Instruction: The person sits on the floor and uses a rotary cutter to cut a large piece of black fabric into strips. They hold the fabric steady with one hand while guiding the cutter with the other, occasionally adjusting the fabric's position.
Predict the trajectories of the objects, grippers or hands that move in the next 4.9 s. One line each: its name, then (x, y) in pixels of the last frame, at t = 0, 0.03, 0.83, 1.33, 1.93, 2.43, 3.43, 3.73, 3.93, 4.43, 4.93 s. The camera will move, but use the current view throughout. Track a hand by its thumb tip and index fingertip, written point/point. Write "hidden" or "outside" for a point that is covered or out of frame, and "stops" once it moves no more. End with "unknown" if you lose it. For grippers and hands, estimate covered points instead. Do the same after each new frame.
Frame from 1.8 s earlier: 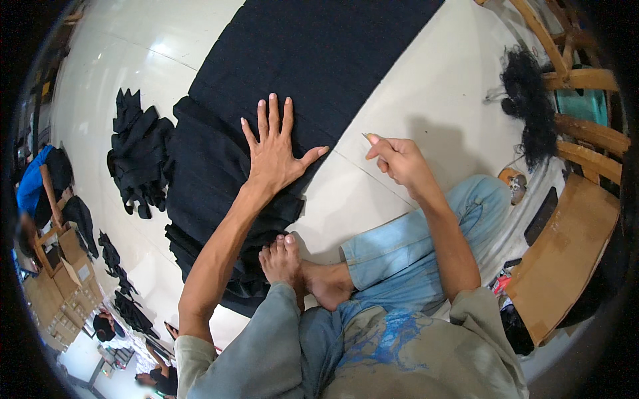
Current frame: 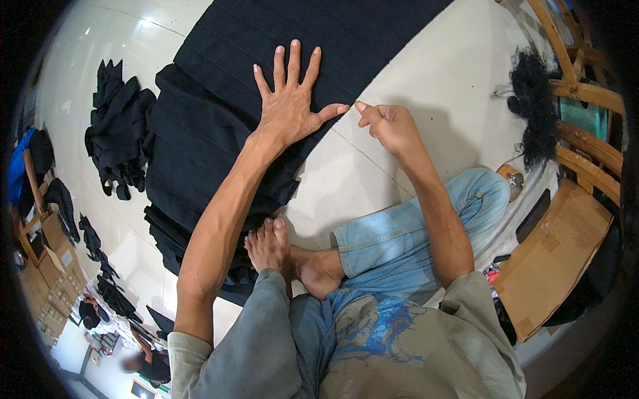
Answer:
large black fabric panel: (255, 125) (255, 125) (260, 116) (277, 100) stops
red thread snips: (360, 106) (361, 106) (385, 101) (377, 88) (376, 90) (378, 92) (372, 108) stops
left hand: (348, 114)/(320, 54) (348, 114)/(320, 54) (354, 99)/(318, 44) unknown
right hand: (361, 104)/(366, 128) (361, 104)/(366, 128) (387, 100)/(383, 122) (374, 86)/(377, 108) (375, 88)/(377, 110) (378, 91)/(383, 112) (374, 107)/(372, 130) stops

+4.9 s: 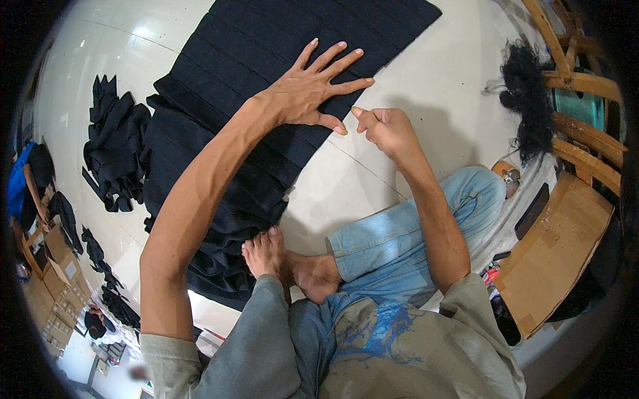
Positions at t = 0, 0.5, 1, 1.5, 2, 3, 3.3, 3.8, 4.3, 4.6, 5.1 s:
red thread snips: (357, 112) (360, 115) (374, 116) (368, 109) (366, 111) (375, 117) (410, 90) (380, 30) (366, 118) stops
left hand: (343, 139)/(372, 83) (345, 138)/(373, 81) (349, 124)/(345, 63) (349, 126)/(346, 64) unknown
right hand: (358, 110)/(365, 134) (361, 115)/(366, 139) (376, 114)/(376, 134) (366, 107)/(368, 131) (365, 109)/(371, 130) (377, 116)/(381, 136) (410, 89)/(401, 108) (377, 31)/(380, 53) (370, 118)/(367, 138) (366, 116)/(368, 138) (364, 114)/(370, 136)

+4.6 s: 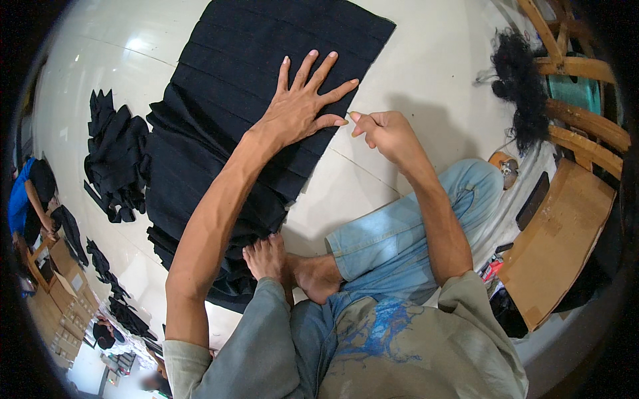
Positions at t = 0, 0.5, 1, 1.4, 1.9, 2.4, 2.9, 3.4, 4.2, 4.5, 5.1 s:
red thread snips: (354, 117) (354, 115) (374, 112) (369, 90) (367, 91) (375, 94) (379, 115) (372, 108) (369, 108) (371, 108) (387, 87)
left hand: (344, 125)/(356, 85) (346, 127)/(357, 85) (348, 121)/(354, 82) (350, 112)/(359, 67) unknown
right hand: (357, 115)/(361, 137) (355, 114)/(363, 135) (377, 111)/(378, 132) (370, 89)/(374, 110) (364, 90)/(373, 109) (376, 94)/(382, 114) (380, 115)/(382, 134) (373, 108)/(377, 128) (367, 106)/(374, 125) (372, 108)/(378, 127) (387, 85)/(386, 107)

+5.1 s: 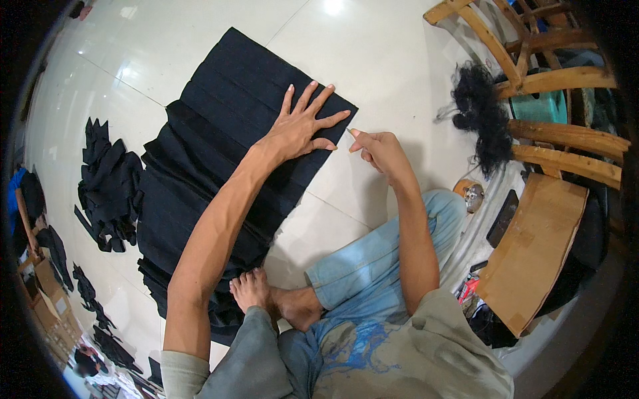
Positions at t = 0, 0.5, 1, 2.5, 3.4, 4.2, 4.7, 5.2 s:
large black fabric panel: (228, 177) (228, 177) (228, 177) (200, 218) (189, 220) (203, 207) stops
red thread snips: (354, 133) (352, 131) (363, 132) (412, 134) stops
bunch of thin black threads: hidden hidden hidden hidden hidden hidden (312, 165) (327, 160)
right hand: (354, 131)/(355, 150) (350, 130)/(356, 148) (364, 133)/(368, 147) (220, 182)/(226, 155) (329, 157)/(325, 148) (321, 169)/(320, 165) (312, 170)/(315, 165) (339, 164)/(341, 160)

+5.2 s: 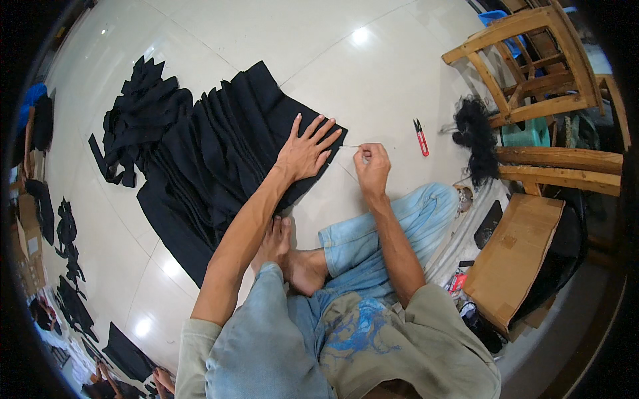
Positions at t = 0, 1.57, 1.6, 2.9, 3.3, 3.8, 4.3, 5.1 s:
bunch of thin black threads: (351, 147) (346, 151) (346, 151) (397, 159) (360, 159) (358, 159) (478, 250) (351, 197)
left hand: (328, 152)/(340, 131) (328, 152)/(329, 122) (328, 152)/(329, 122) (326, 149)/(332, 124) (313, 119)/(308, 93) (313, 110)/(283, 84) (314, 103)/(287, 79) (302, 98)/(278, 72)
right hand: (361, 152)/(363, 148) (350, 145)/(352, 150) (350, 145)/(351, 150) (453, 157)/(454, 168) (360, 162)/(370, 152) (378, 153)/(361, 160) (493, 241)/(492, 251) (353, 171)/(362, 185)

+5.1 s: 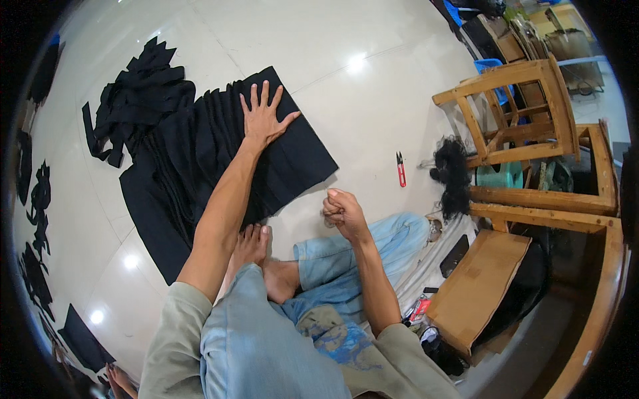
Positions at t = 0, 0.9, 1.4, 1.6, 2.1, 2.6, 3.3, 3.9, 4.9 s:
bunch of thin black threads: (329, 214) (323, 193) (333, 204) (337, 198) (347, 200) (400, 261) (339, 189) (406, 289) (349, 220)
right hand: (335, 190)/(342, 204) (315, 188)/(327, 194) (339, 184)/(332, 193) (342, 189)/(339, 200) (374, 190)/(369, 201) (425, 255)/(419, 256) (363, 185)/(350, 189) (421, 271)/(416, 282) (376, 204)/(368, 218)

